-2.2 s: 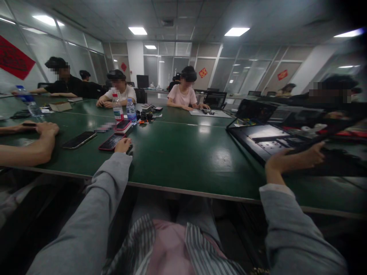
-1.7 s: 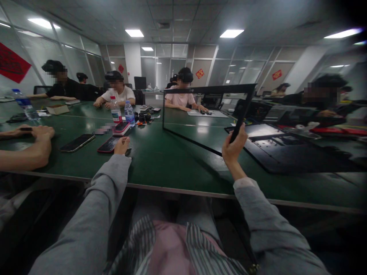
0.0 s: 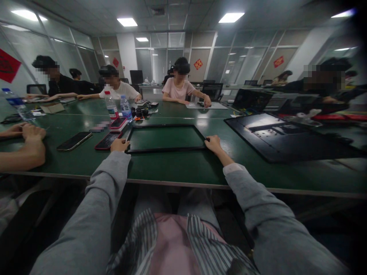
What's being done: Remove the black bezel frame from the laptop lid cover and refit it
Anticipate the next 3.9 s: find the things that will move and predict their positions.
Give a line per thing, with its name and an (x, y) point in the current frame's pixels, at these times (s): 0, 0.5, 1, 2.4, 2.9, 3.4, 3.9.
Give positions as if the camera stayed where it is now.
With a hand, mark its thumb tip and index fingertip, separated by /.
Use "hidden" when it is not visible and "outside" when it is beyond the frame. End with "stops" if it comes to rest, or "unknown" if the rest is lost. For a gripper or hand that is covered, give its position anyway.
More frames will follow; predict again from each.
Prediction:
black bezel frame: (167, 137) (166, 137) (169, 113) (168, 133) stops
left hand: (130, 142)/(129, 142) (129, 142)/(127, 141) (125, 132)/(122, 128) (130, 141)/(129, 141) (136, 140)/(133, 134) (144, 149)/(141, 141) (144, 148)/(141, 144)
right hand: (206, 141)/(205, 139) (205, 141)/(206, 139) (215, 129)/(216, 126) (208, 140)/(207, 139) (209, 140)/(206, 137) (210, 139)/(208, 135) (205, 138)/(204, 133)

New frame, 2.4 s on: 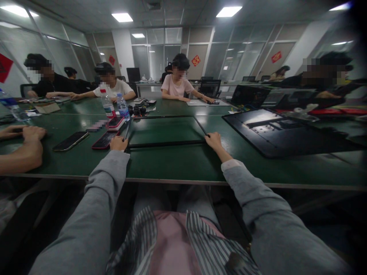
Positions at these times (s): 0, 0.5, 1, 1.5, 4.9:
black bezel frame: (166, 131) (167, 132) (167, 132) (166, 132) (170, 110)
left hand: (128, 140)/(127, 139) (134, 139)/(131, 133) (142, 147)/(139, 140) (142, 146)/(139, 143) (138, 134)/(135, 135)

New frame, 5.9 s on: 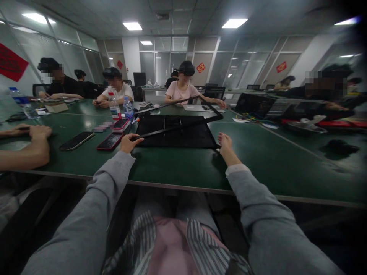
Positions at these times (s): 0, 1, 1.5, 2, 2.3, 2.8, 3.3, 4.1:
black bezel frame: (178, 116) (174, 130) (172, 132) stops
left hand: (143, 139)/(139, 137) (150, 145)/(145, 144) (140, 136)/(138, 138) unknown
right hand: (224, 131)/(219, 133) (212, 139)/(212, 134) stops

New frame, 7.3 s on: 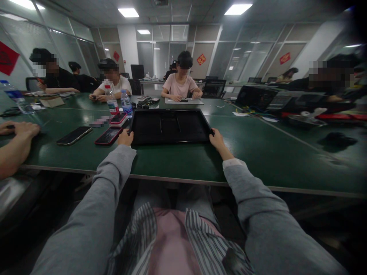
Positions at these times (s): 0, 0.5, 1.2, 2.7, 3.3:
left hand: (132, 133)/(129, 130) (132, 133)/(129, 131) (135, 131)/(132, 125) (137, 133)/(137, 131) (136, 133)/(133, 128)

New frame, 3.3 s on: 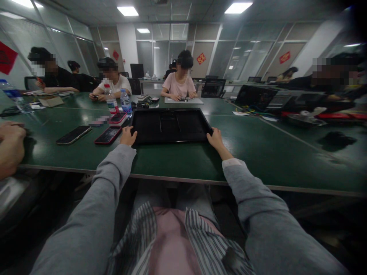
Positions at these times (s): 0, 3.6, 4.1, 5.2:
black bezel frame: (170, 125) (170, 115) (170, 129) (169, 132)
black laptop lid cover: (170, 126) (298, 135) stops
left hand: (136, 132)/(133, 128) (126, 127)/(125, 126) (132, 135)/(131, 134) (133, 137)/(131, 134)
right hand: (207, 133)/(210, 128) (211, 127)/(215, 119) (209, 135)/(209, 130) (210, 137)/(208, 131)

